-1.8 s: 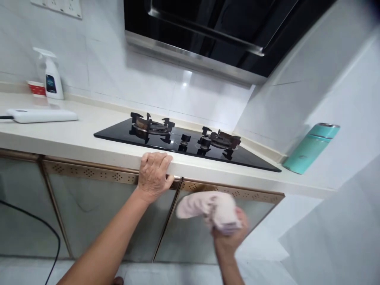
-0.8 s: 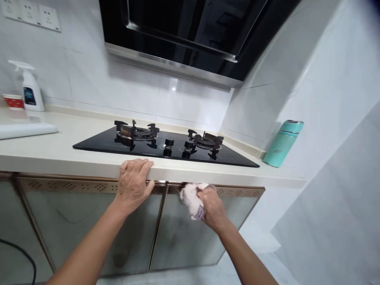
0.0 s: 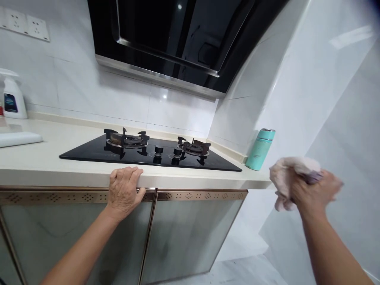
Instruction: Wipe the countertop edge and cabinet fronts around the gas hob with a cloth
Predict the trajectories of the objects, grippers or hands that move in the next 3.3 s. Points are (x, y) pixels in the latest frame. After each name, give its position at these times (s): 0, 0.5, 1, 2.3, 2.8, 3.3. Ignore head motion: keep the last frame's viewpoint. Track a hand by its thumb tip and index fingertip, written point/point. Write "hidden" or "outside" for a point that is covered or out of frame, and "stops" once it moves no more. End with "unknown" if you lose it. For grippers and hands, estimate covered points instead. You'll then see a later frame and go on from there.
pink cloth with purple stripe: (209, 181) (223, 169) (134, 160) (55, 169) (77, 170) (88, 151)
left hand: (141, 184)/(143, 171) (141, 186)/(143, 172) (139, 187)/(137, 172) (57, 165)/(58, 155) (73, 166)/(67, 152) (84, 142)/(81, 135)

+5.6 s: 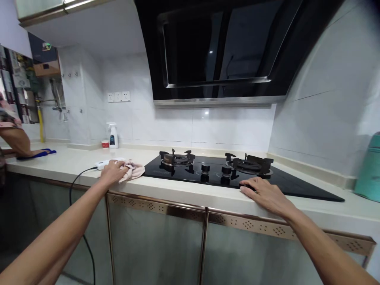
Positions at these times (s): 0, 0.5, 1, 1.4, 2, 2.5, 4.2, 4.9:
pink cloth with purple stripe: (131, 170) (200, 190) (215, 207) (206, 268) outside outside outside outside
left hand: (128, 168)/(126, 165) (205, 202)/(202, 186) (213, 213)/(214, 186) (201, 248)/(194, 220) (196, 265)/(191, 272) (190, 271)/(190, 274) outside outside/(182, 267)
right hand: (242, 187)/(239, 185) (241, 188)/(240, 187) (219, 207)/(217, 185) (217, 250)/(217, 236) (235, 269)/(222, 266) outside/(215, 283) outside outside

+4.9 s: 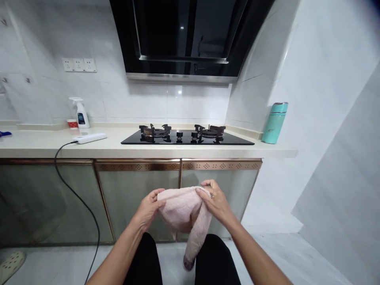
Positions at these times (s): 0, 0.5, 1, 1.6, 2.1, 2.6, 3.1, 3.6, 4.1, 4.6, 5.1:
pink cloth with purple stripe: (185, 214) (171, 210) (177, 212) (182, 211) (187, 242) (195, 224) (212, 162) (195, 149) (194, 146) (239, 138) (233, 140)
left hand: (169, 201)/(166, 191) (152, 170)/(158, 163) (147, 172)/(150, 175) (150, 165)/(149, 173) (158, 224)/(164, 220) (152, 215)/(155, 194) (169, 144)/(168, 146) (145, 139)/(143, 142) (141, 146)/(141, 147) stops
right hand: (197, 189)/(200, 197) (196, 202)/(198, 199) (208, 205)/(211, 205) (220, 183)/(224, 186) (222, 221)/(211, 222) (230, 208)/(234, 215) (240, 133)/(244, 141) (187, 140)/(193, 138) (192, 141)/(191, 141) (235, 135)/(237, 137) (219, 137)/(221, 138)

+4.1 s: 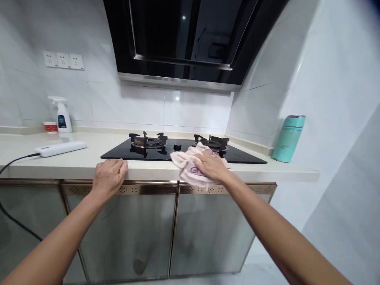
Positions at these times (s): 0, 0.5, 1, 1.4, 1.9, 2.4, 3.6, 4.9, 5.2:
pink cloth with purple stripe: (196, 165) (246, 154) (241, 157) (175, 166) (236, 167) (252, 169) (130, 152) hidden (221, 158)
left hand: (126, 165)/(127, 165) (124, 165)/(127, 164) (124, 164)/(128, 165) (124, 164)/(128, 165) (124, 165)/(127, 165) (125, 164)/(127, 167) (123, 169)/(118, 164) (122, 167)/(123, 165) (122, 167)/(123, 167)
right hand: (193, 159)/(191, 157) (241, 150)/(243, 152) (224, 153)/(225, 153) (168, 167)/(166, 163) (236, 159)/(234, 160) (232, 155)/(235, 160) (110, 160)/(110, 158) unknown

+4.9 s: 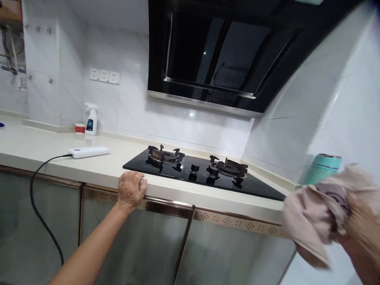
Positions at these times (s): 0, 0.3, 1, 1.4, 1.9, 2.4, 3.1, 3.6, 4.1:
pink cloth with purple stripe: hidden (243, 186) (216, 168) (191, 164) (195, 162) (174, 166) (185, 187) (226, 199) (269, 211)

